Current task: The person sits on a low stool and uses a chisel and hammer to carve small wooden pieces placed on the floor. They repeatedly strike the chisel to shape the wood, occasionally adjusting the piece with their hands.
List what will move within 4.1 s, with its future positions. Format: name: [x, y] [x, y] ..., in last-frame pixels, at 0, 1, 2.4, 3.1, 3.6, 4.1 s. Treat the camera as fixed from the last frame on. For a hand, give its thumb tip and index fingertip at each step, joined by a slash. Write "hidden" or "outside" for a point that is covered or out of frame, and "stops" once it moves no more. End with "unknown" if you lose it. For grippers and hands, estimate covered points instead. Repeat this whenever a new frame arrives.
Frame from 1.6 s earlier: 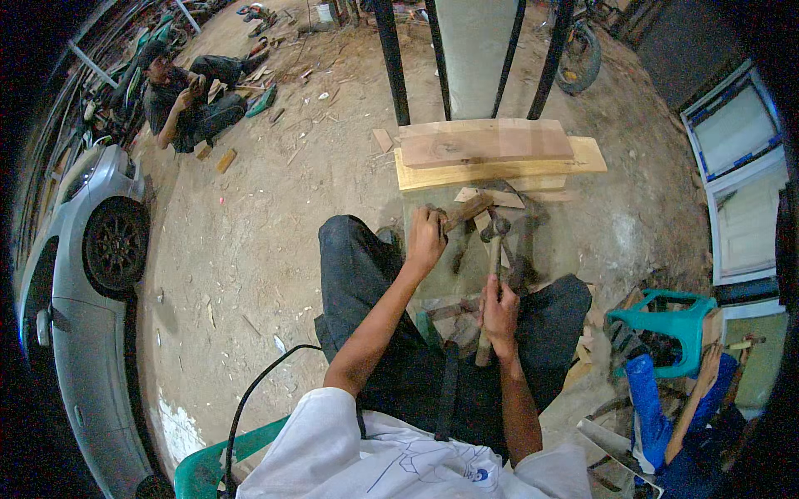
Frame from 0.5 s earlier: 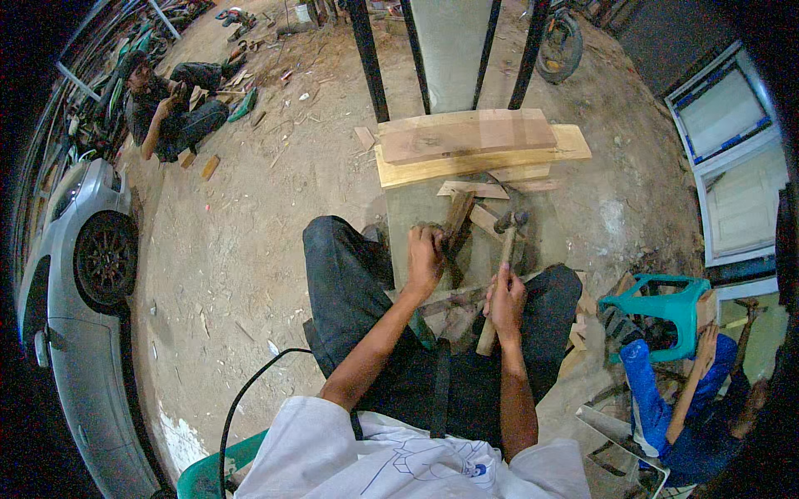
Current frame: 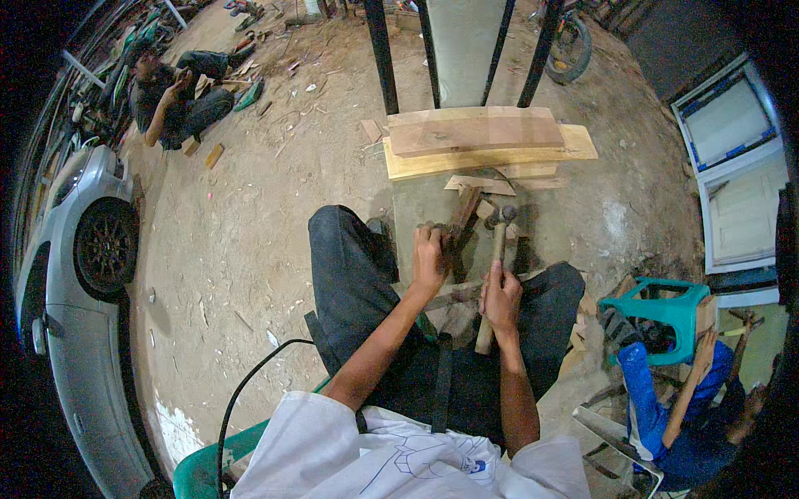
wooden-handled hammer: [497, 256] [496, 256] [493, 256] [489, 256] [488, 246] [481, 222]
thin nail-like metal chisel: hidden [445, 224] [446, 235] [454, 246] [460, 254] [447, 242]
left hand: [446, 248]/[445, 233] [444, 230]/[446, 221] [451, 231]/[448, 227] [443, 230]/[442, 226] [457, 256]/[461, 247] [452, 245]/[448, 240]
right hand: [497, 262]/[486, 282] [495, 259]/[485, 278] [491, 260]/[482, 280] [485, 262]/[480, 280] [469, 258]/[482, 261] [459, 240]/[473, 240]

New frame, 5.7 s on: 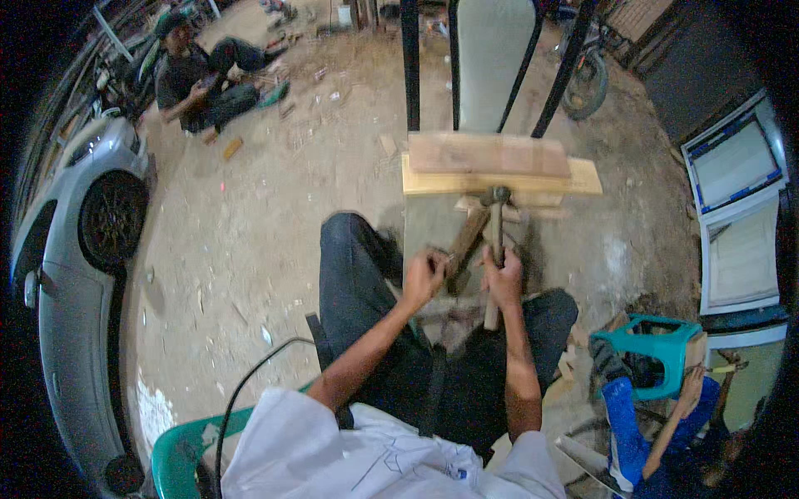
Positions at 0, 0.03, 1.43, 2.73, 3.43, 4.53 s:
wooden-handled hammer: [496, 241] [498, 244] [483, 286] [493, 287] [487, 287] [494, 270]
left hand: [443, 259]/[439, 260] [445, 262]/[441, 262] [459, 262]/[455, 256] [458, 269]/[457, 253] [464, 262]/[460, 250] [453, 264]/[453, 251]
right hand: [487, 247]/[485, 255] [492, 250]/[488, 259] [489, 290]/[482, 306] [498, 288]/[487, 305] [491, 289]/[483, 305] [480, 282]/[487, 286]

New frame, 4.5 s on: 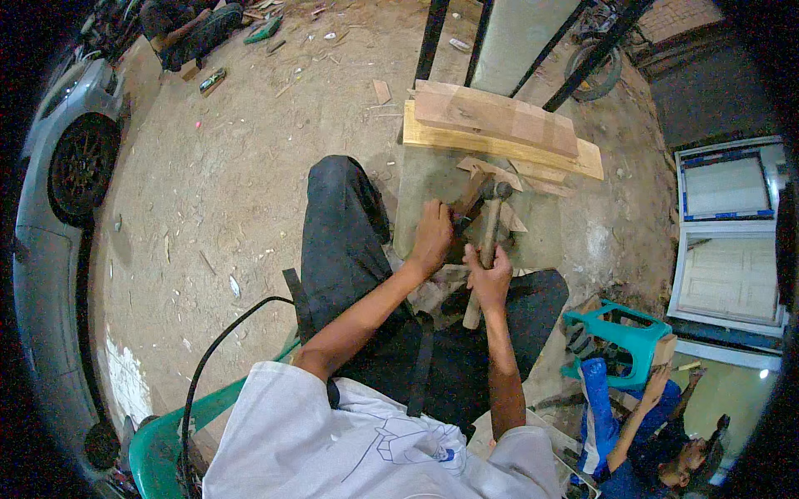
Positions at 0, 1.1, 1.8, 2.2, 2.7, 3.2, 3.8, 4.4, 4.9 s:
wooden-handled hammer: [488, 238] [489, 215] [478, 220] [481, 224] [480, 256] [487, 251] [477, 259] stops
right hand: [472, 248]/[478, 253] [464, 221]/[475, 224] [468, 223]/[469, 227] [472, 229]/[472, 239] [484, 260]/[472, 276] [486, 257]/[475, 276] [477, 267]/[471, 278] stops

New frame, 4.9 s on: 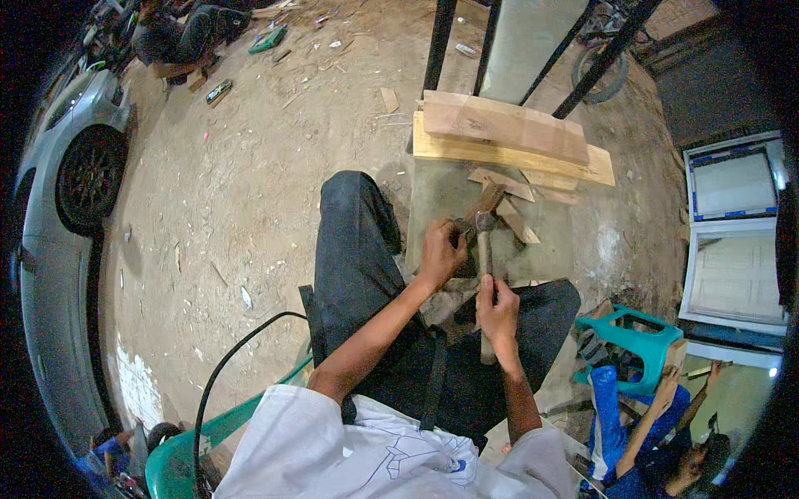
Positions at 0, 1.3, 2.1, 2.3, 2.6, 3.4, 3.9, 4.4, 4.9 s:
right hand: [485, 276]/[484, 289] [493, 272]/[483, 291] [492, 268]/[488, 284] [490, 271]/[485, 285] [491, 270]/[486, 283] [498, 282]/[484, 298] [495, 281]/[480, 298] [492, 278]/[478, 296] [497, 266]/[480, 281]

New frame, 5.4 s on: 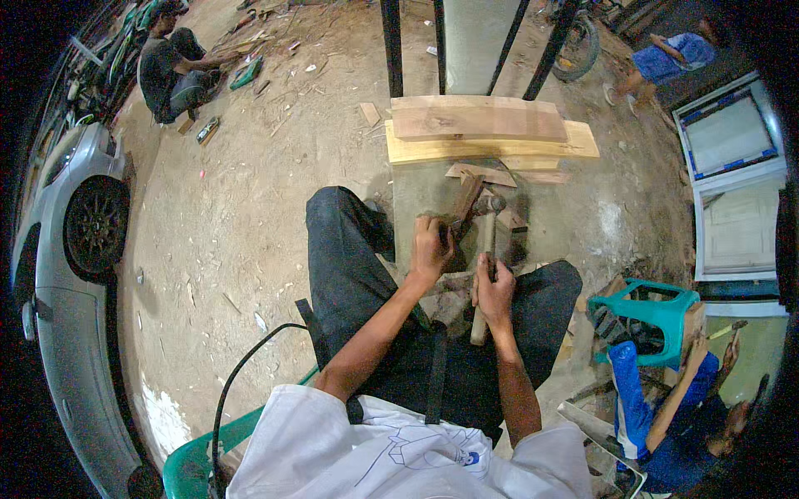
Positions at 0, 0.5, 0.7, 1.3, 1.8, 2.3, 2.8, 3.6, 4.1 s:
wooden-handled hammer: [487, 249] [482, 255] [478, 260] [469, 261] [477, 257] [480, 258] [469, 264] stops
right hand: [483, 257]/[478, 271] [483, 260]/[475, 277] [478, 265]/[471, 284] [468, 266]/[467, 283] [474, 264]/[472, 280] [475, 265]/[473, 279] [463, 268]/[468, 279] stops

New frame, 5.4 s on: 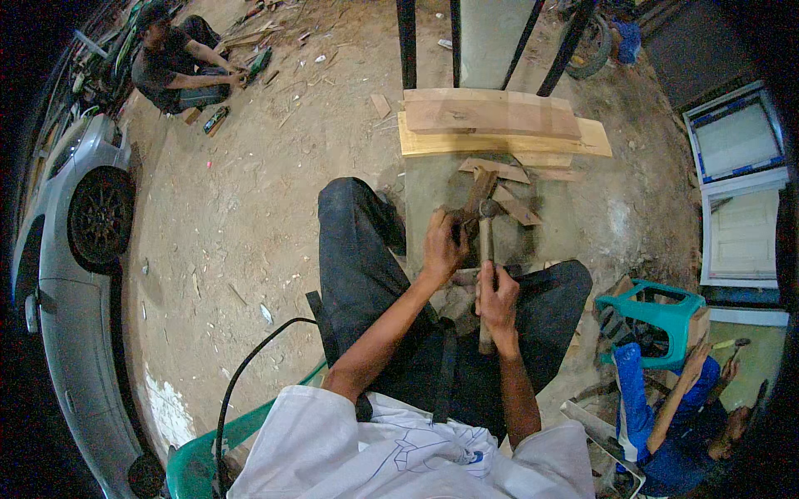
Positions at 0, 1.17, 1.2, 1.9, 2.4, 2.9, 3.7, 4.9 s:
left hand: [462, 228]/[458, 219] [451, 228]/[449, 219] [451, 228]/[449, 219] [451, 238]/[451, 219] [452, 231]/[455, 213] [453, 232]/[454, 215] [444, 223]/[442, 212] [448, 226]/[444, 222]
right hand: [484, 265]/[481, 281] [485, 263]/[482, 276] [485, 263]/[482, 276] [486, 260]/[483, 274] [485, 258]/[480, 272] [482, 257]/[479, 267] [494, 252]/[485, 274] [488, 255]/[481, 277]

